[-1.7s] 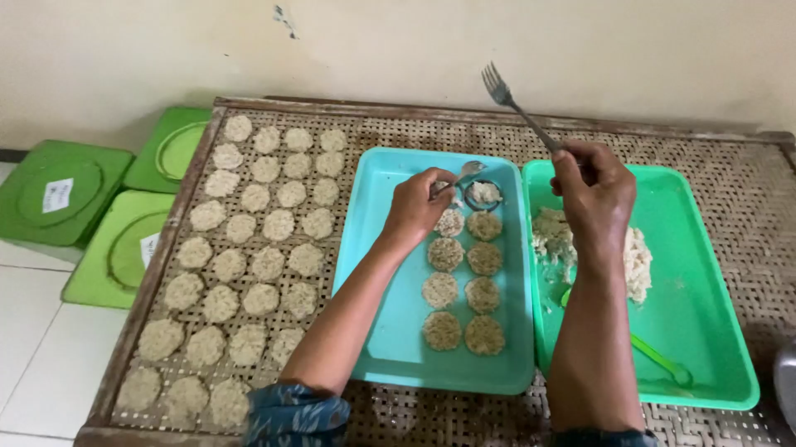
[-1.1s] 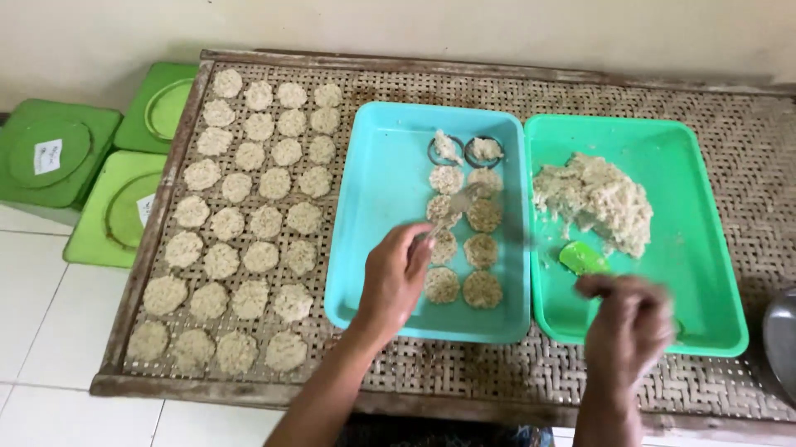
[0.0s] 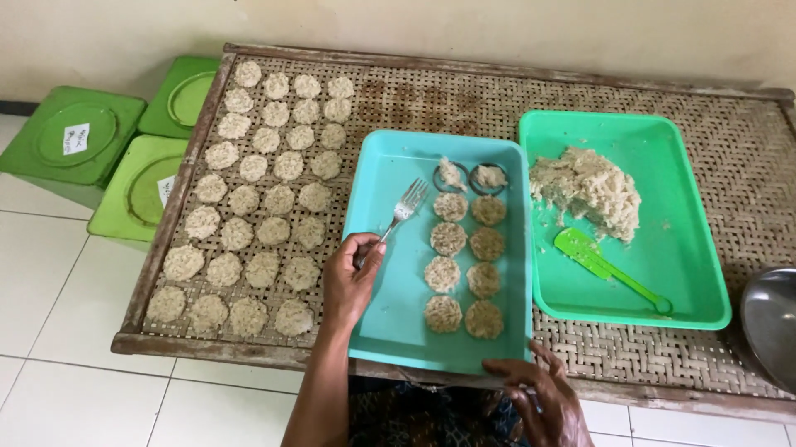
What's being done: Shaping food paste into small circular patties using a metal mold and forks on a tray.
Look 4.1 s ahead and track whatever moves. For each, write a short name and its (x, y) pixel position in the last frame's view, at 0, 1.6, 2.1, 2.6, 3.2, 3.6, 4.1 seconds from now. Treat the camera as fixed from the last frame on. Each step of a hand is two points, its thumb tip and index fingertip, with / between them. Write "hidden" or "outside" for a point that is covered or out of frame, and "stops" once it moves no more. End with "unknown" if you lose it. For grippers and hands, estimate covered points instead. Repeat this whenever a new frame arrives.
light blue plastic tray: (440, 252) (446, 261) (443, 260) (445, 255) (448, 259) (445, 257) (462, 271)
green plastic tray of paste: (619, 219) (620, 219) (641, 222) (659, 211) stops
metal fork: (392, 226) (409, 235) (416, 240) (410, 238) (378, 245) (375, 253) (417, 249)
left hand: (385, 252)/(382, 242) (397, 261)/(395, 253) (403, 266)/(400, 257) (397, 260)/(395, 254) (371, 272)/(366, 264) (367, 277)/(363, 270) (406, 267)/(402, 259)
right hand: (510, 389)/(501, 375) (691, 184)/(716, 183) (700, 204)/(711, 210) unknown

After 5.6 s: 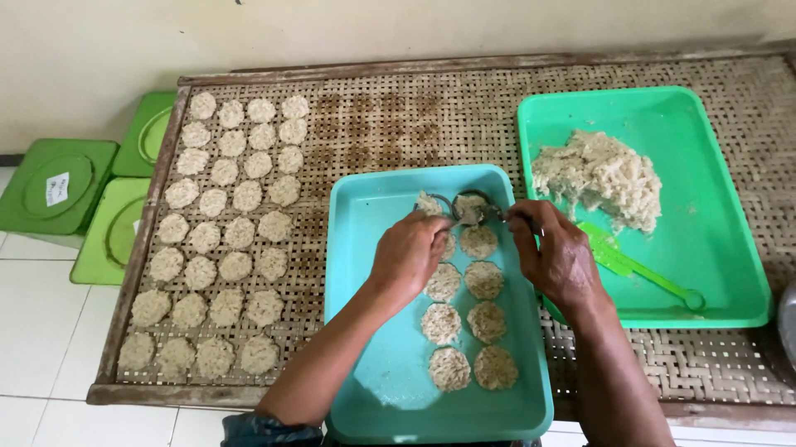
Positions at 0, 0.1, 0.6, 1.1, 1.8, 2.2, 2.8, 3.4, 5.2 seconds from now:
metal fork: (456, 221) (455, 220) (428, 213) (443, 205) (451, 210) (455, 218) (445, 219) (429, 208) (403, 133)
metal fork: (510, 216) (510, 216) (510, 202) (508, 204) (509, 208) (521, 207) (531, 207) (480, 345) (490, 152)
left hand: (443, 237)/(450, 229) (442, 236)/(449, 229) (421, 225)/(428, 218) (431, 220)/(440, 212) (436, 222)/(446, 214) (441, 228)/(447, 223) (429, 230)/(437, 222) (415, 220)/(421, 215) (389, 138)/(404, 139)
right hand: (519, 219)/(514, 213) (525, 217)/(519, 210) (531, 208)/(519, 201) (526, 213)/(515, 208) (528, 213)/(517, 209) (540, 211)/(531, 208) (552, 206)/(541, 195) (466, 416)/(466, 394) (520, 174)/(505, 179)

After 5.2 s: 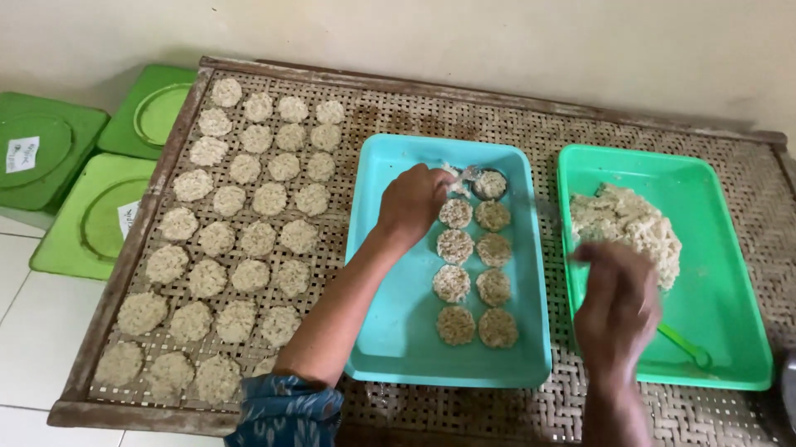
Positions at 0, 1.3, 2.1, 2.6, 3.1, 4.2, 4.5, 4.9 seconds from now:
metal fork: (454, 181) (477, 198) (473, 189) (466, 182) (465, 188) (467, 197) (470, 193) (469, 190)
metal fork: (562, 226) (530, 196) (531, 183) (533, 180) (531, 181) (532, 192) (540, 186) (536, 177)
left hand: (440, 184)/(451, 186) (466, 209)/(472, 206) (461, 198)/(467, 192) (456, 194)/(461, 188) (452, 196)/(459, 197) (454, 205)/(460, 206) (457, 199)/(463, 199) (460, 199)/(464, 200)
right hand: (592, 253)/(577, 256) (543, 194)/(538, 187) (540, 184)/(531, 178) (550, 182)/(539, 177) (547, 179)/(537, 174) (547, 188)/(537, 186) (558, 182)/(550, 178) (554, 173)/(541, 169)

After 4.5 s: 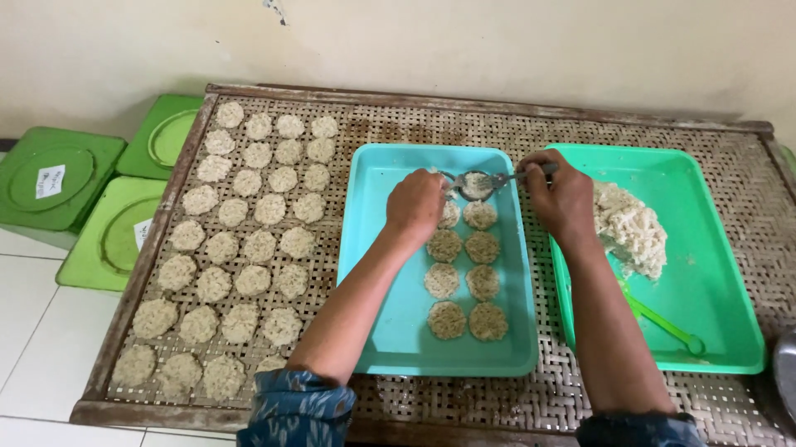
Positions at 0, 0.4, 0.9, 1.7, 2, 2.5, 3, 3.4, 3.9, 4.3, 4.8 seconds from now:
metal fork: (451, 186) (451, 184) (400, 188) (408, 195) (407, 193) (413, 194) (408, 192) (410, 194) (409, 192) (400, 189) (400, 189)
metal fork: (516, 175) (510, 166) (486, 171) (496, 179) (492, 174) (484, 163) (477, 168) (468, 161) (467, 170) stops
left hand: (439, 193)/(446, 193) (442, 192)/(447, 194) (391, 200)/(399, 195) (398, 206)/(403, 202) (398, 207)/(404, 201) (404, 205)/(411, 201) (400, 202)/(406, 196) (401, 206)/(406, 200) (402, 203)/(407, 198) (392, 204)/(398, 198) (394, 204)/(400, 198)
right hand: (533, 170)/(525, 167) (526, 161)/(515, 158) (504, 167)/(490, 164) (505, 173)/(496, 171) (506, 167)/(496, 165) (504, 162)/(490, 160) (494, 164)/(482, 162) (483, 156)/(470, 154) (484, 163)/(472, 161) stops

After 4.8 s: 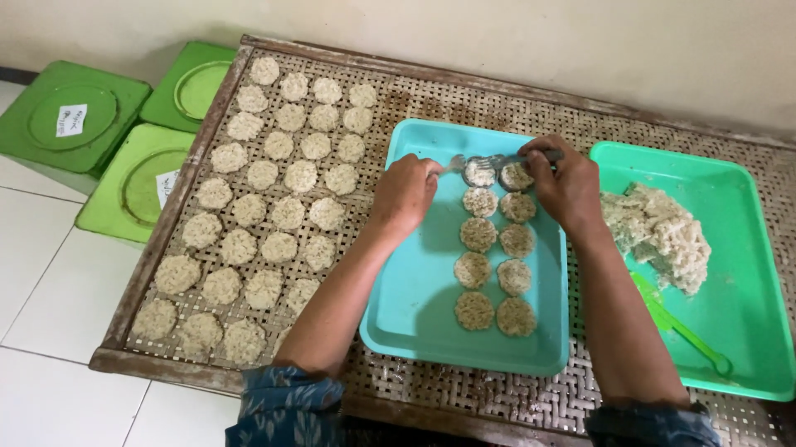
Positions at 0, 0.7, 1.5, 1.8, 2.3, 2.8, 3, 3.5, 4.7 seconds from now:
metal fork: (444, 168) (446, 179) (454, 182) (459, 183) (456, 184) (456, 172) (453, 171) (447, 170) (448, 179)
metal fork: (515, 159) (530, 167) (549, 164) (540, 168) (527, 162) (521, 154) (511, 158) (518, 159) (531, 174)
left hand: (436, 183)/(442, 178) (435, 187)/(442, 184) (441, 190)/(447, 187) (447, 193)/(453, 189) (446, 194)/(451, 190) (446, 184)/(451, 180) (443, 180)/(448, 176) (436, 182)/(443, 177) (437, 188)/(443, 186)
right hand: (537, 156)/(524, 151) (553, 165)/(539, 160) (567, 161)/(555, 158) (560, 162)/(545, 160) (546, 160)/(534, 157) (538, 154)/(524, 146) (536, 160)/(519, 155) (541, 160)/(522, 155) (552, 177)/(536, 172)

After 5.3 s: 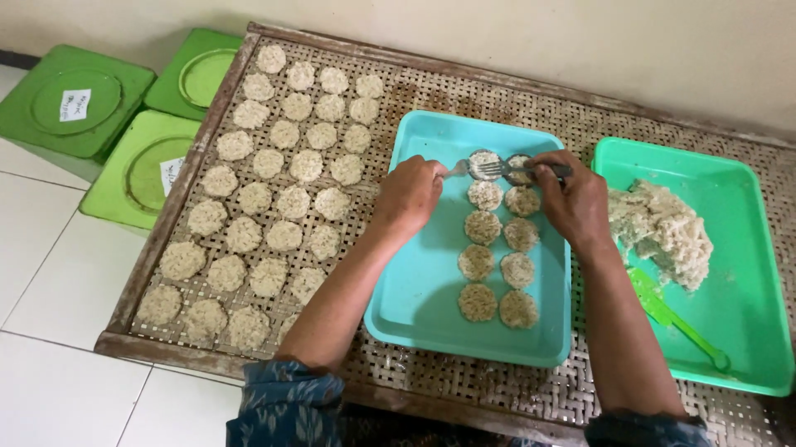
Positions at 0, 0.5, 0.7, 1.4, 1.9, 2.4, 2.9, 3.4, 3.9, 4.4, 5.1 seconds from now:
metal fork: (449, 173) (451, 174) (438, 180) (418, 261) (403, 283) (410, 305) (409, 306) (369, 319) (349, 326) (353, 319) (354, 321)
metal fork: (522, 170) (517, 159) (541, 193) (506, 333) (499, 352) (501, 328) (437, 313) (388, 294) (369, 297) (377, 291) (378, 298)
metal ring mold: (485, 165) (485, 165) (485, 165) (485, 165) (485, 165) (485, 165) (485, 165) (485, 165) (485, 165) (467, 197) (466, 198)
left hand: (439, 185)/(445, 181) (441, 189)/(446, 185) (427, 196)/(434, 189) (405, 277)/(410, 263) (389, 305)/(392, 286) (395, 327)/(401, 307) (418, 334)/(427, 323) (383, 319)/(383, 301) (364, 329)/(365, 308) (368, 323)/(370, 306) (372, 327)/(373, 310)
right hand: (543, 170)/(530, 163) (541, 163)/(525, 157) (555, 215)/(543, 209) (490, 359)/(483, 351) (472, 390)/(470, 388) (481, 392)/(479, 399) (409, 409)/(403, 380) (431, 406)/(432, 389) (454, 393)/(452, 380) (464, 203)/(479, 183) (459, 209)/(474, 181)

